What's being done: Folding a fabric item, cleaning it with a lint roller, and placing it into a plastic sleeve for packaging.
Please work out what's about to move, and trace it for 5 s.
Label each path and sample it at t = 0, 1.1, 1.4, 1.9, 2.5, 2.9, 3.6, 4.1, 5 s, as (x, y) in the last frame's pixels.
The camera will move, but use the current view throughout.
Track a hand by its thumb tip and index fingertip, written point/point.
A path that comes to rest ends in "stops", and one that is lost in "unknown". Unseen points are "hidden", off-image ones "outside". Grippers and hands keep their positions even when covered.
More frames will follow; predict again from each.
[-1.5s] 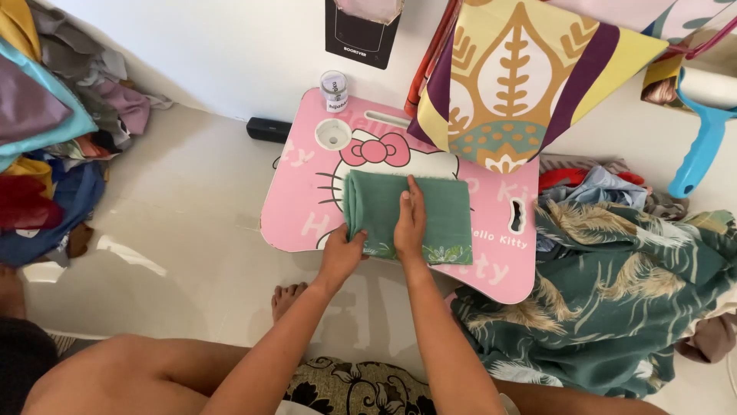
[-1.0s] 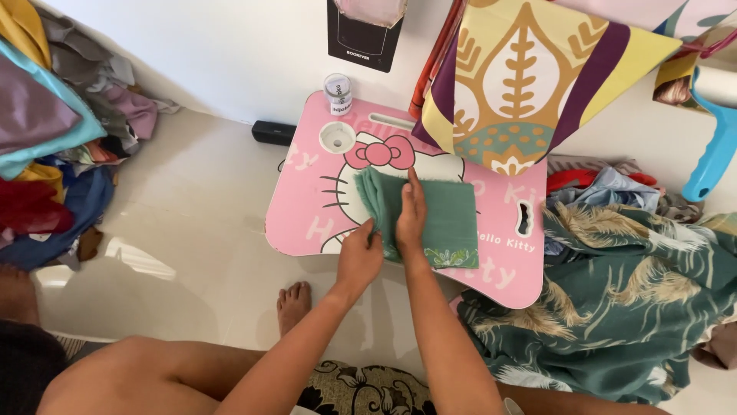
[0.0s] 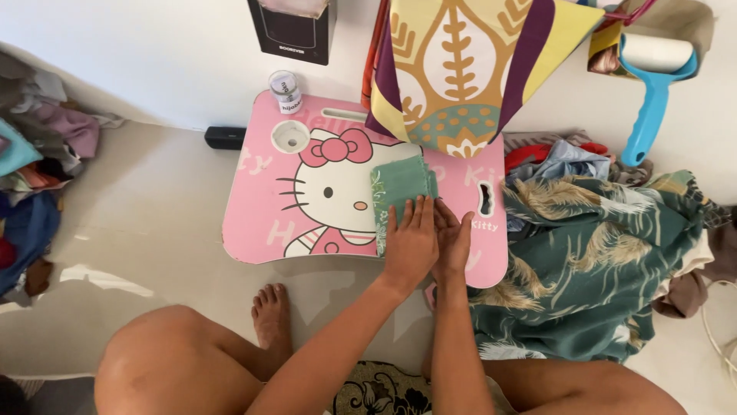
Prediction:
green floral fabric: (403, 198) (404, 209) (402, 208) (414, 211) (426, 220) (426, 221) (427, 221) (431, 225) (407, 211)
left hand: (428, 227)/(429, 198) (401, 244)/(380, 209) (392, 248)/(371, 213) (388, 253)/(383, 215) (386, 247)/(397, 218) (383, 249)/(397, 222) (403, 259)/(409, 230) (423, 225)/(423, 194) (406, 221)/(388, 193)
right hand: (473, 215)/(436, 201) (394, 193)/(390, 163) (395, 193)/(388, 162) (429, 208)/(430, 176) (444, 227)/(451, 197) (435, 234)/(447, 206) (436, 235)/(446, 205) (437, 237)/(446, 201) (413, 231)/(423, 208)

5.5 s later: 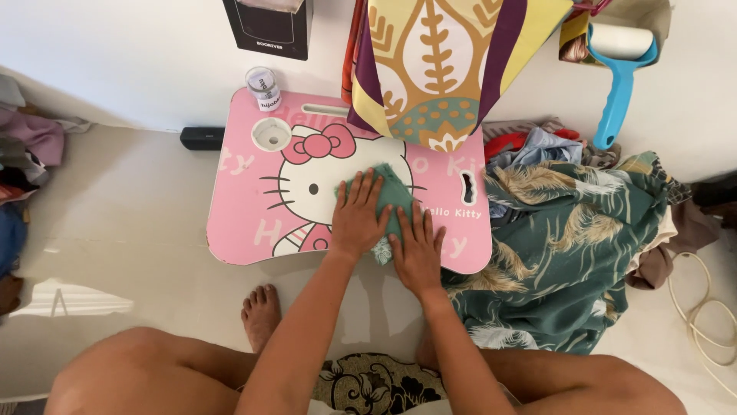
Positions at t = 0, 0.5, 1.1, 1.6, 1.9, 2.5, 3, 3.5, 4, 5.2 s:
green floral fabric: (387, 207) (361, 200) (344, 193) (344, 196) (334, 193) (340, 203) (345, 207) (347, 203) (343, 200) (336, 202)
blue lint roller: (621, 75) (621, 75) (639, 46) (434, 153) (363, 198) (332, 180) (316, 191) (375, 151) (380, 202) (320, 170)
left hand: (393, 206)/(381, 177) (359, 198)/(335, 174) (426, 259)/(409, 192) (390, 250)/(406, 207) (390, 236)/(396, 216) (389, 239)/(396, 212) (394, 241)/(394, 241) (361, 194)/(358, 168) (327, 187)/(330, 164) (385, 250)/(397, 206)
right hand: (390, 237)/(398, 209) (582, 157)/(598, 145) (620, 84)/(638, 74) (457, 179)/(455, 149) (381, 213)/(371, 197) (355, 192)/(343, 173) (338, 206)/(329, 190) (400, 167)/(391, 145) (406, 217)/(393, 200) (346, 181)/(334, 166)

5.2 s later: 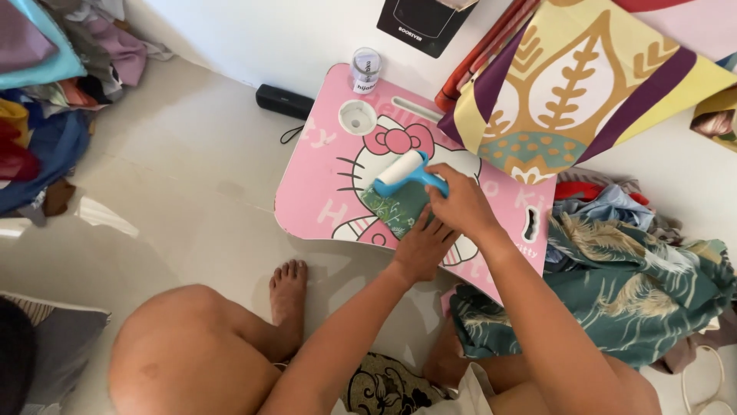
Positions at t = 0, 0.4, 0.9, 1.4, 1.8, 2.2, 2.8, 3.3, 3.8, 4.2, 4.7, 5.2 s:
green floral fabric: (401, 205) (400, 191) (403, 202) (413, 205) (426, 211) (437, 207) stops
blue lint roller: (411, 174) (415, 214) (430, 164) (461, 220) (649, 200) outside outside outside stops
white hijabku label: hidden hidden hidden hidden hidden hidden hidden hidden hidden hidden (394, 86) (471, 145)
left hand: (435, 266)/(462, 227) (432, 260)/(434, 252) (446, 221)/(449, 192) (403, 195)/(403, 168) (404, 197)/(400, 169) (420, 201)/(398, 169) (366, 175)/(346, 158) (343, 69)/(341, 75) (358, 61)/(357, 66) (355, 55)/(358, 62) (389, 98)/(382, 95) (459, 160)/(447, 160)
right hand: (431, 191)/(421, 173) (439, 236)/(430, 213) (453, 181)/(449, 158) (475, 237)/(470, 219) (660, 227)/(668, 200) outside outside (709, 249)/(687, 239) (582, 234)/(587, 273) (582, 225)/(564, 260) (493, 196)/(494, 191) (467, 155)/(474, 163)

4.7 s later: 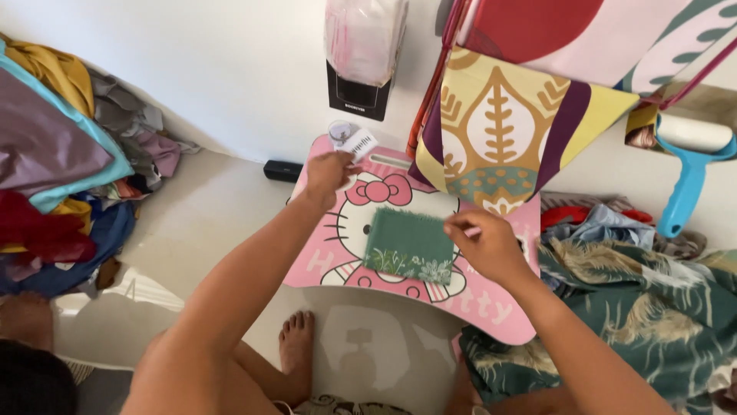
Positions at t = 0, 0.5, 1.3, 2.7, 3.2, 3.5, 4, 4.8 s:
green floral fabric: (410, 246) (410, 246) (413, 249) (412, 270) (411, 264) (412, 255) (409, 251) (414, 266)
white hijabku label: (358, 146) (414, 185) (414, 230) (413, 255) (412, 251) (413, 247) hidden hidden
left hand: (353, 157)/(351, 156) (405, 199)/(398, 201) (381, 275)/(390, 253) (373, 297)/(384, 273) (376, 282)/(381, 264) (382, 261)/(379, 247) (386, 248)/(381, 231) (399, 263)/(402, 236)
right hand: (444, 227)/(446, 223) (411, 195)/(420, 201) (423, 231)/(416, 224) (434, 308)/(423, 278) (444, 292)/(425, 260) (448, 272)/(438, 234) (442, 246)/(435, 239) (448, 278)/(443, 261)

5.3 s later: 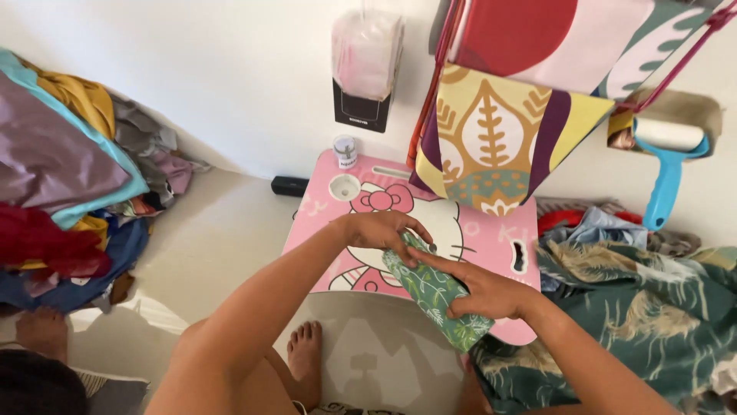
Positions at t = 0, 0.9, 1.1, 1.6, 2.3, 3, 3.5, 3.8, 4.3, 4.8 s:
green floral fabric: (435, 290) (489, 259) (492, 256) (498, 247) (492, 241) (461, 250) (429, 290) (407, 307) (405, 306) (412, 298)
clear plastic sleeve: hidden (377, 36) (375, 28) (455, 133) (487, 206) (409, 217) (380, 239) (356, 242) (342, 233) (341, 228)
left hand: (415, 267)/(431, 242) (374, 1)/(383, 12) outside (489, 214)/(496, 202) (442, 220)/(412, 201) (405, 241)/(400, 242) (377, 256)/(381, 257) (362, 251)/(369, 256) (350, 241)/(358, 243) (346, 235)/(357, 240)
right hand: (452, 313)/(413, 254) (487, 269)/(466, 229) (487, 266)/(471, 226) (512, 223)/(506, 203) (503, 215)/(492, 217) (455, 239)/(452, 224) (431, 290)/(422, 263) (412, 307)/(398, 286) (404, 310)/(401, 277) (412, 303)/(408, 269)

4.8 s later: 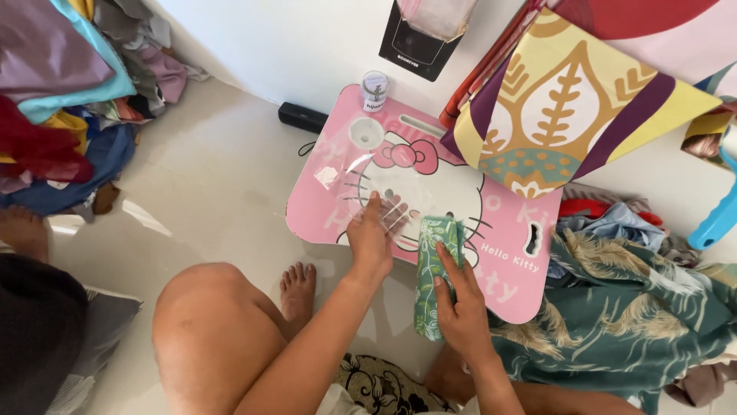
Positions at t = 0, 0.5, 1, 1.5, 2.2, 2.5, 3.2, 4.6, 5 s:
green floral fabric: (438, 274) (431, 276) (435, 280) (431, 276) (439, 269) (434, 269) (438, 276) (448, 252) (454, 252)
clear plastic sleeve: (371, 184) (407, 196) (416, 197) (426, 200) (429, 193) (427, 188) (418, 192) (434, 196) (438, 212)
left hand: (375, 194)/(385, 200) (392, 193)/(395, 195) (396, 197)/(403, 200) (421, 207)/(425, 217) (436, 212)/(418, 203) (426, 207)/(413, 197) (403, 204)/(410, 206) (439, 218)/(421, 230) (441, 230)/(441, 221)
right hand: (437, 280)/(438, 244) (431, 284)/(431, 250) (435, 288)/(433, 255) (430, 286)/(427, 253) (435, 274)/(471, 228) (433, 278)/(457, 237) (439, 285)/(462, 246) (456, 283)/(472, 261) (458, 288)/(483, 254)

